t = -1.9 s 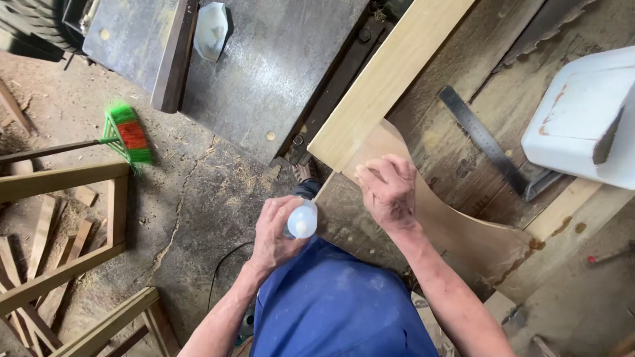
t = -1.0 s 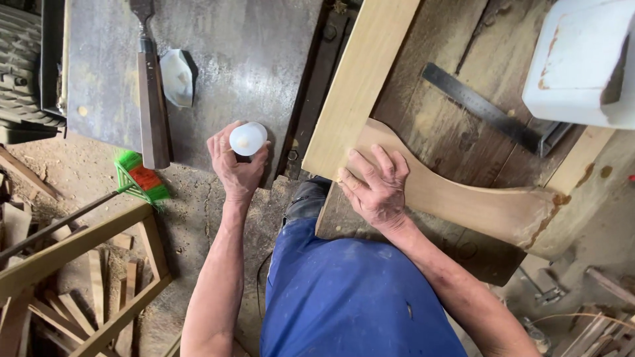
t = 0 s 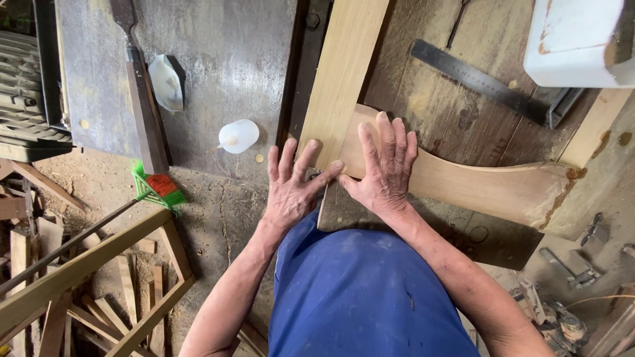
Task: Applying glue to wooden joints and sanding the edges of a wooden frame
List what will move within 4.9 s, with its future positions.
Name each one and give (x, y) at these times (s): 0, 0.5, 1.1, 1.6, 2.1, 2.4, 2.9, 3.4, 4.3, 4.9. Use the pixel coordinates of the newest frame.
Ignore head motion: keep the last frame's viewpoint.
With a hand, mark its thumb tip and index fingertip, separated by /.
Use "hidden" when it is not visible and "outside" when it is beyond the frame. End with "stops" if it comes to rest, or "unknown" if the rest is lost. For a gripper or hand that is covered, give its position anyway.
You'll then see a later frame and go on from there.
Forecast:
left hand: (314, 176)/(345, 165) (325, 180)/(346, 164) (304, 181)/(340, 150) (317, 186)/(352, 158) (352, 196)/(332, 136) (352, 202)/(353, 139) (358, 195)/(350, 130) (341, 226)/(325, 171) (308, 202)/(302, 181) (274, 140)/(220, 124)
right hand: (344, 162)/(363, 124) (342, 161)/(359, 127) (335, 166)/(363, 126) (344, 159)/(362, 126) (334, 172)/(365, 125) (330, 168)/(365, 123) (336, 176)/(365, 123) (334, 176)/(355, 121) (321, 189)/(323, 130) (337, 164)/(359, 111)

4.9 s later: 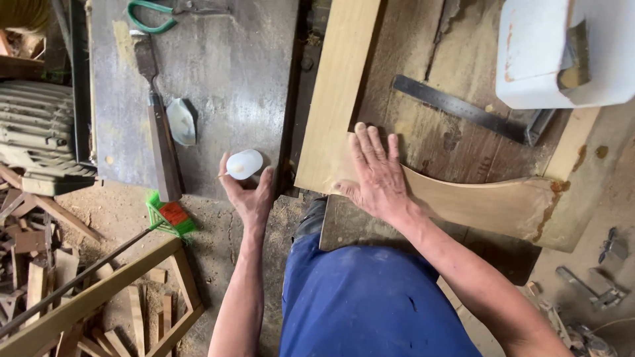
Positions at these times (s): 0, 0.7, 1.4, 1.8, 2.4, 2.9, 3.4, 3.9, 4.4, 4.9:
small white plastic glue bottle: (244, 165) (292, 199) (309, 190) (308, 196) (304, 231) (302, 240) (301, 243) (301, 242) (284, 230) (276, 228)
left hand: (277, 167)/(229, 155) (302, 211)/(280, 180) (319, 201)/(301, 172) (317, 207)/(299, 178) (312, 242)/(298, 214) (310, 249)/(297, 222) (309, 253)/(296, 225) (310, 252)/(296, 225) (292, 242)/(275, 212) (288, 241)/(268, 210)
right hand: (334, 186)/(352, 138) (325, 196)/(334, 149) (381, 181)/(400, 148) (381, 180)/(400, 149) (382, 180)/(400, 148) (383, 180)/(400, 150) (383, 179)/(400, 149) (383, 179)/(400, 149) (341, 201)/(366, 139) (328, 193)/(362, 121)

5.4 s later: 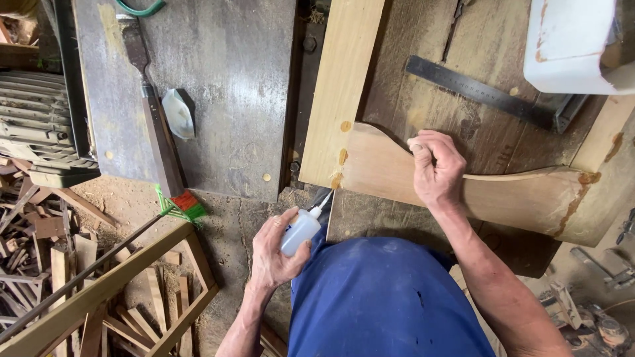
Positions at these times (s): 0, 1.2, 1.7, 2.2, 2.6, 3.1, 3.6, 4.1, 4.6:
small white plastic glue bottle: (301, 231) (278, 188) (262, 163) (239, 127) (250, 114) (254, 129) (257, 127) (259, 132) (259, 132)
left hand: (311, 243)/(298, 210) (286, 201)/(263, 170) (276, 172)/(251, 149) (257, 134)/(227, 117) (266, 120)/(238, 104) (270, 136)/(244, 116) (275, 134)/(243, 115) (277, 138)/(245, 120) (278, 138)/(246, 119)
right hand: (412, 142)/(410, 147) (316, 159)/(318, 115) (326, 71)/(348, 8) (370, 117)/(371, 87) outside/(601, 1) outside unknown

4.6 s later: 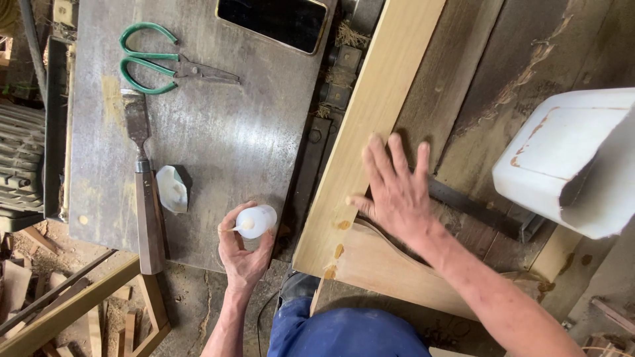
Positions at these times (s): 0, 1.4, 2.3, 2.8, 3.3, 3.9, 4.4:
small white plastic glue bottle: (255, 221) (254, 227) (323, 196) (329, 186) (354, 145) (317, 181) (289, 250)
left hand: (273, 227)/(244, 208) (274, 236)/(242, 211) (328, 207)/(317, 173) (334, 198)/(325, 163) (357, 158)/(351, 121) (320, 198)/(309, 160) (291, 262)/(281, 231)
right hand: (345, 194)/(366, 145) (327, 166)/(354, 94) (341, 284)/(342, 241) (366, 258)/(366, 231) (368, 255)/(366, 232) (377, 248)/(369, 245) (383, 249)/(379, 254)

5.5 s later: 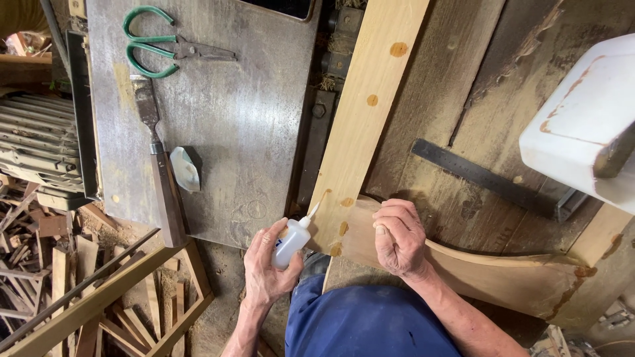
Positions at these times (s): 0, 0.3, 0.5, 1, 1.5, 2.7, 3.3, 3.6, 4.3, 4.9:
small white plastic glue bottle: (291, 242) (283, 241) (268, 246) (256, 256) (261, 262) (260, 259) (272, 252) (293, 229) (291, 231) (282, 251)
left hand: (295, 253)/(284, 221) (288, 253)/(278, 221) (275, 257)/(258, 226) (268, 266)/(243, 239) (267, 274)/(249, 244) (269, 270)/(248, 239) (282, 260)/(261, 229) (299, 240)/(286, 207) (298, 243)/(282, 207) (292, 263)/(271, 234)
right hand: (381, 226)/(375, 225) (389, 224)/(381, 228) (439, 228)/(428, 225) outside/(624, 70) outside (324, 231)/(324, 164) (313, 262)/(309, 198) (315, 309)/(307, 266) (362, 271)/(359, 282) (442, 280)/(439, 277)

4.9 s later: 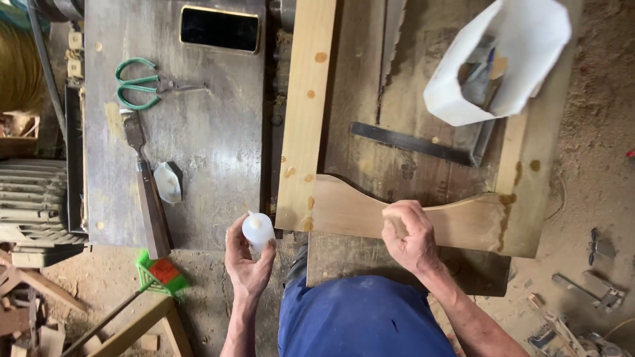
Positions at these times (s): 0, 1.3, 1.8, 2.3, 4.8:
small white plastic glue bottle: (258, 231) (474, 250) (634, 220) outside outside
left hand: (269, 241)/(247, 218) (484, 261)/(471, 235) outside/(621, 201) outside (491, 164)/(490, 166)
right hand: (391, 218)/(388, 217) (591, 257)/(580, 258) outside unknown

